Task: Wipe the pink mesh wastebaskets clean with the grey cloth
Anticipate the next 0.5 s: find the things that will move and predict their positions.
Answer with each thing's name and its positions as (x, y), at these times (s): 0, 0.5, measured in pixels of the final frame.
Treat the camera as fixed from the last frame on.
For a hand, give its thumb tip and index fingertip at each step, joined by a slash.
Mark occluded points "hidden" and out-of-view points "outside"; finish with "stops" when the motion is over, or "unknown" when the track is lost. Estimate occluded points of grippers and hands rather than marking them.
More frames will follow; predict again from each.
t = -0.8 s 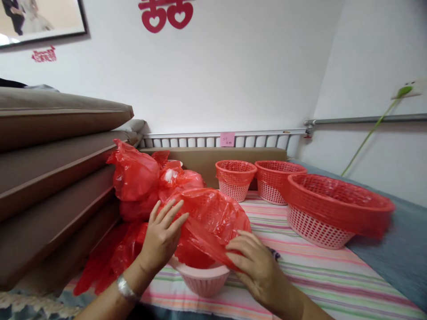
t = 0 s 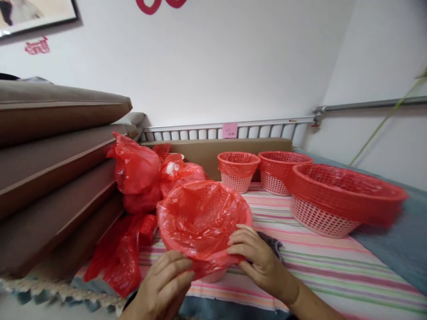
left hand: (185, 278)/(196, 271) (207, 265)/(211, 244)
right hand: (235, 252)/(225, 254) (249, 275)/(242, 277)

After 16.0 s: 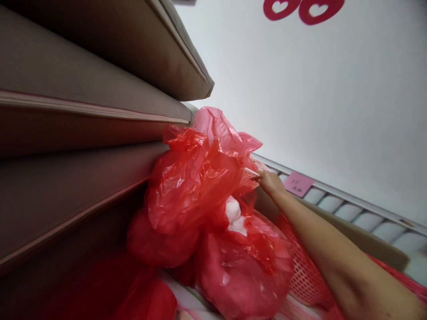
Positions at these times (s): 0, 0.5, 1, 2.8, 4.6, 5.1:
pink mesh wastebasket: (250, 178) outside hidden hidden hidden hidden
filled red plastic bag: (246, 147) outside hidden hidden (236, 217) (246, 210)

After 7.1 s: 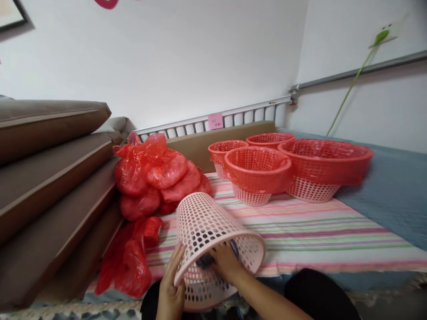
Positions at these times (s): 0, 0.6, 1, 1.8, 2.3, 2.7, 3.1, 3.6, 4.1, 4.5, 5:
pink mesh wastebasket: (213, 249) (227, 245) (226, 233) (221, 225) (224, 225) (217, 223) (212, 224) (220, 226) (213, 225) (213, 225) (216, 222)
grey cloth: (212, 252) (207, 260) (203, 243) (216, 224) (212, 245) (212, 220) (205, 229) (212, 239) (207, 252) (202, 265) (212, 219)
left hand: (184, 271)/(182, 248) (198, 270)/(203, 266) (200, 254)/(202, 250) (186, 236)/(189, 237) (199, 253)/(205, 265) (192, 247)/(196, 258) (183, 242)/(185, 249) (198, 255)/(206, 261) (189, 246)/(193, 252) (188, 247)/(192, 249) (188, 245)/(192, 247)
right hand: (211, 264)/(203, 247) (210, 272)/(205, 254) (205, 250)/(199, 237) (211, 219)/(212, 213) (209, 237)/(207, 228) (206, 210)/(205, 206) (204, 230)/(203, 225) (210, 238)/(206, 230) unknown

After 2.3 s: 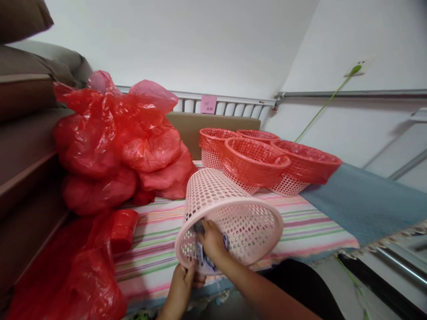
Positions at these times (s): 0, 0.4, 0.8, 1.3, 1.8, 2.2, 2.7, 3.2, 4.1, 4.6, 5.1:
pink mesh wastebasket: (223, 220) (214, 217) (209, 219) (217, 220) (209, 219) (210, 219) (214, 216) (210, 218) (223, 225) (221, 224) (215, 221)
grey cloth: (208, 244) (205, 213) (198, 225) (208, 236) (202, 253) (197, 270) (205, 212) (197, 243) (218, 219) (203, 245) (208, 215)
left hand: (196, 256)/(199, 268) (185, 248)/(186, 260) (174, 244)/(173, 251) (196, 259)/(199, 262) (181, 248)/(182, 252) (181, 250)/(182, 250) (181, 248)/(181, 247) (179, 246)/(176, 240) (187, 244)/(186, 239) (187, 245)/(185, 244) (177, 237)/(178, 234)
right hand: (202, 233)/(198, 222) (196, 201)/(194, 197) (195, 225)/(192, 219) (204, 234)/(197, 224) unknown

